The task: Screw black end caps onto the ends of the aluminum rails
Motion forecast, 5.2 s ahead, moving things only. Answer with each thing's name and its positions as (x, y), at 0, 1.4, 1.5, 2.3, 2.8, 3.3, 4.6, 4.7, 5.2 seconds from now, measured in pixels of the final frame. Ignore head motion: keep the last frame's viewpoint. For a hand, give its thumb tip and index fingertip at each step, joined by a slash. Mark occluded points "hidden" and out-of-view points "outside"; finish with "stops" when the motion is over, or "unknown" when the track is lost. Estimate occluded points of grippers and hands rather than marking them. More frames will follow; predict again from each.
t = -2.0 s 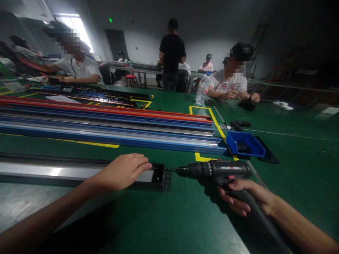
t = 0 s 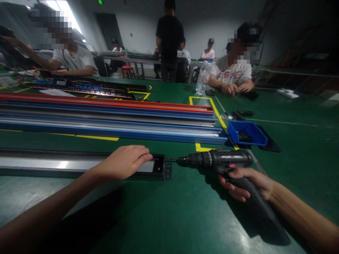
black cordless drill: (231, 171) (234, 173) (236, 172) outside outside (294, 239) (303, 235) (304, 237) outside
black-edged aluminum rail: (81, 165) (81, 165) (81, 165) (81, 165) outside (39, 164) (67, 180) (71, 182) (76, 183)
left hand: (151, 156)/(146, 163) (152, 155)/(147, 163) (152, 155)/(147, 163) (152, 154)/(148, 155) (108, 172)/(115, 149) (94, 167)/(99, 155) (144, 197)/(140, 170) (147, 200)/(143, 171) (163, 204)/(148, 178)
right hand: (231, 175)/(225, 183) (230, 175)/(224, 182) (230, 175)/(223, 181) (291, 249)/(270, 230) outside/(279, 218) (295, 240)/(268, 210) (315, 251)/(280, 198) (316, 253)/(280, 198) (247, 233)/(244, 176)

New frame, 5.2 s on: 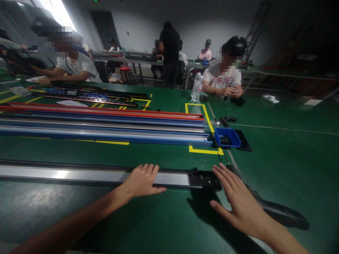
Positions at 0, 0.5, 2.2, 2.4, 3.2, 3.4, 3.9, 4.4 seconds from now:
black-edged aluminum rail: (109, 176) (107, 176) (109, 177) (109, 177) (103, 181) (105, 182) (114, 186) (114, 186)
left hand: (165, 188)/(154, 172) (170, 188)/(157, 172) (93, 134)/(94, 131) (82, 148)/(82, 147) unknown
right hand: (214, 200)/(214, 169) (183, 192)/(192, 173) (205, 147)/(202, 141) (196, 170)/(196, 159) (199, 177)/(198, 163) (200, 179)/(199, 164) (206, 163)/(204, 153) (191, 142)/(193, 130)

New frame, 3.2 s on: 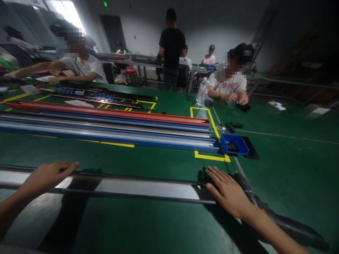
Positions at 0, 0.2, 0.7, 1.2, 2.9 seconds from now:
black-edged aluminum rail: (109, 186) (111, 187) (119, 191) stops
blue-edged aluminum rail: (109, 138) (109, 138) (109, 138) (110, 138) (123, 144)
right hand: (207, 185)/(205, 171) (208, 188)/(206, 171) (215, 171)/(211, 160) (198, 148)/(199, 136) (198, 156)/(199, 142)

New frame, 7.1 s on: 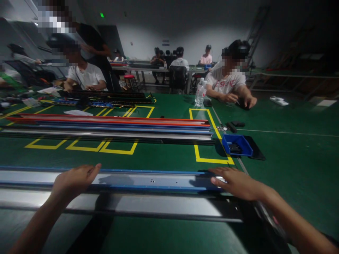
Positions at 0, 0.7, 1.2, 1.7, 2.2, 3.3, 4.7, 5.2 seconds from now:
narrow black-edged aluminum rail: (107, 135) (107, 135) (108, 134) (108, 138) (109, 140) (108, 147) (108, 153) (109, 154)
left hand: (100, 164)/(95, 172) (126, 138)/(128, 133) (127, 138)/(127, 139) (126, 141)/(126, 142) (125, 142)/(125, 143) (122, 149)/(122, 150) (119, 155)/(120, 155) (118, 156)/(119, 156)
right hand: (210, 179)/(206, 169) (199, 134)/(199, 128) (197, 137)/(196, 129) (197, 139)/(197, 131) (198, 141)/(197, 133) (199, 145)/(198, 138) (200, 150)/(199, 144) (201, 152)/(199, 146)

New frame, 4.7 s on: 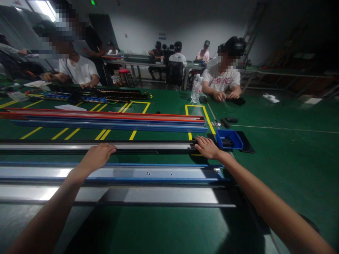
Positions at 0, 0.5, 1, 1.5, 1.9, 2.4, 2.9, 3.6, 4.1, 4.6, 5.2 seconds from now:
narrow black-edged aluminum rail: (103, 147) (105, 148) (105, 149) (106, 150) (106, 152) (109, 154) (120, 157) stops
narrow blue aluminum rail: (108, 125) (108, 125) (108, 125) (108, 125) (108, 125) (108, 125) (108, 125) (111, 124) (110, 126) (109, 129) (109, 132)
left hand: (115, 150)/(116, 150) (113, 151)/(115, 151) (113, 152)/(114, 153) (112, 152)/(113, 153) (111, 154)/(112, 154) (111, 156)/(110, 158) (120, 129)/(119, 128) (123, 127)/(123, 124) (123, 127)/(123, 127) (122, 129)/(121, 131) (120, 136)/(119, 132)
right hand: (195, 144)/(194, 139) (195, 146)/(194, 140) (196, 147)/(194, 141) (196, 148)/(195, 142) (196, 149)/(195, 142) (198, 154)/(196, 147) (201, 160)/(196, 150) (198, 132)/(197, 124) (194, 132)/(196, 124) (193, 135)/(196, 126) (193, 139)/(195, 131)

